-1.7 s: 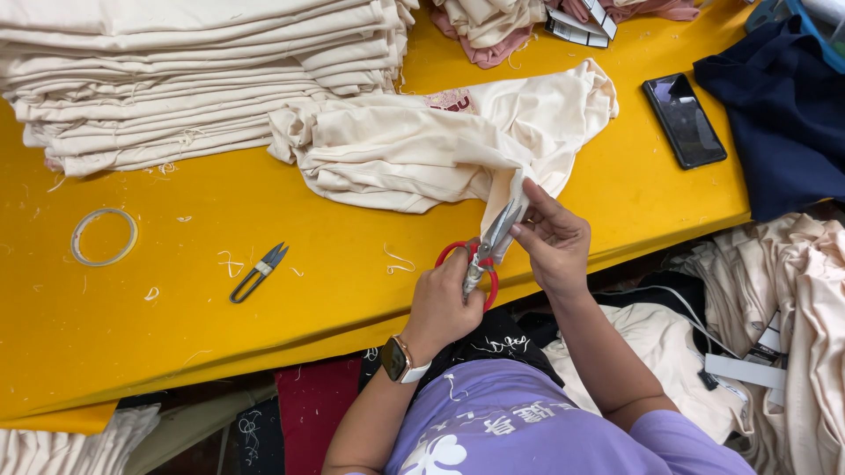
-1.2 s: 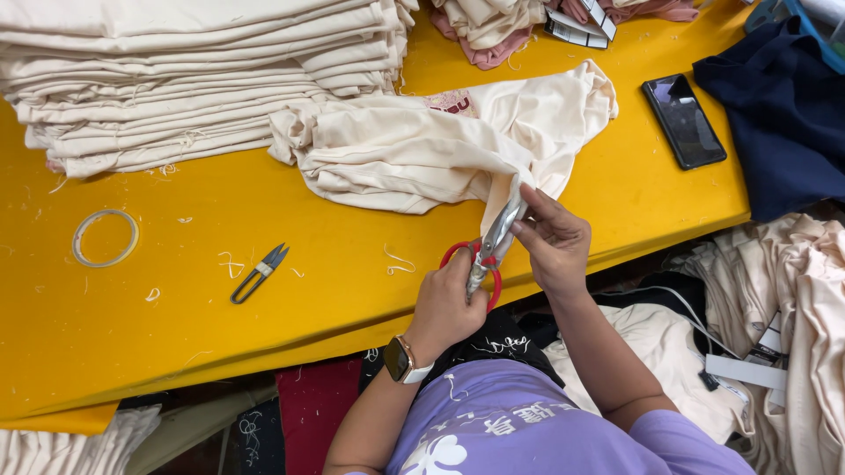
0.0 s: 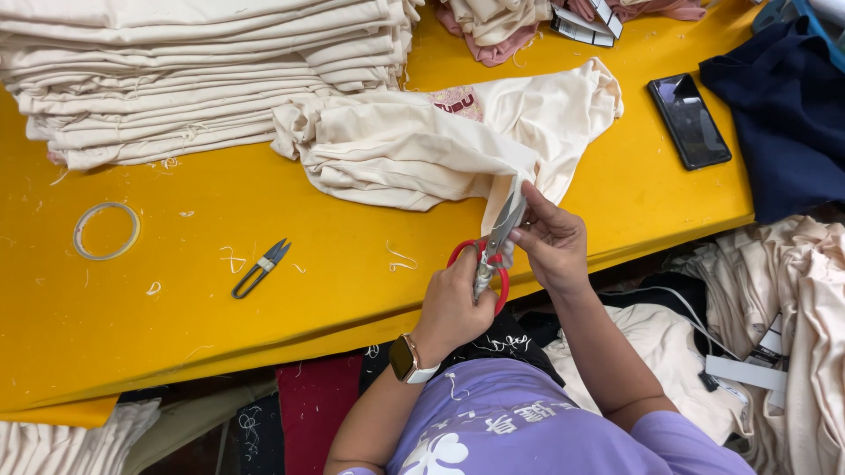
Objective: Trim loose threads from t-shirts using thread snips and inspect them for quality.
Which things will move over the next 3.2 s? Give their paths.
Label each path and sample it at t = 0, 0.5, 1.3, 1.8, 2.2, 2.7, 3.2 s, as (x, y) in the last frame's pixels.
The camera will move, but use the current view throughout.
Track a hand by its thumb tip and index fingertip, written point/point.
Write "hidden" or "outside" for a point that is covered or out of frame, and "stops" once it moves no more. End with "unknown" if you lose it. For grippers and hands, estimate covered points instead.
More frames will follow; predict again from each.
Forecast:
red-handled scissors: (491, 249) (490, 250) (486, 253) (463, 255) (465, 266) (472, 266) (482, 253)
left hand: (487, 292)/(484, 266) (486, 290)/(485, 264) (477, 294)/(478, 272) (465, 293)/(463, 268) (461, 304)/(460, 283) (462, 301)/(462, 284) (477, 289)/(475, 267)
right hand: (506, 238)/(525, 190) (509, 233)/(528, 185) (512, 230)/(537, 179) (517, 219)/(532, 176) (518, 226)/(518, 183) (508, 230)/(529, 183) (505, 230)/(522, 186)

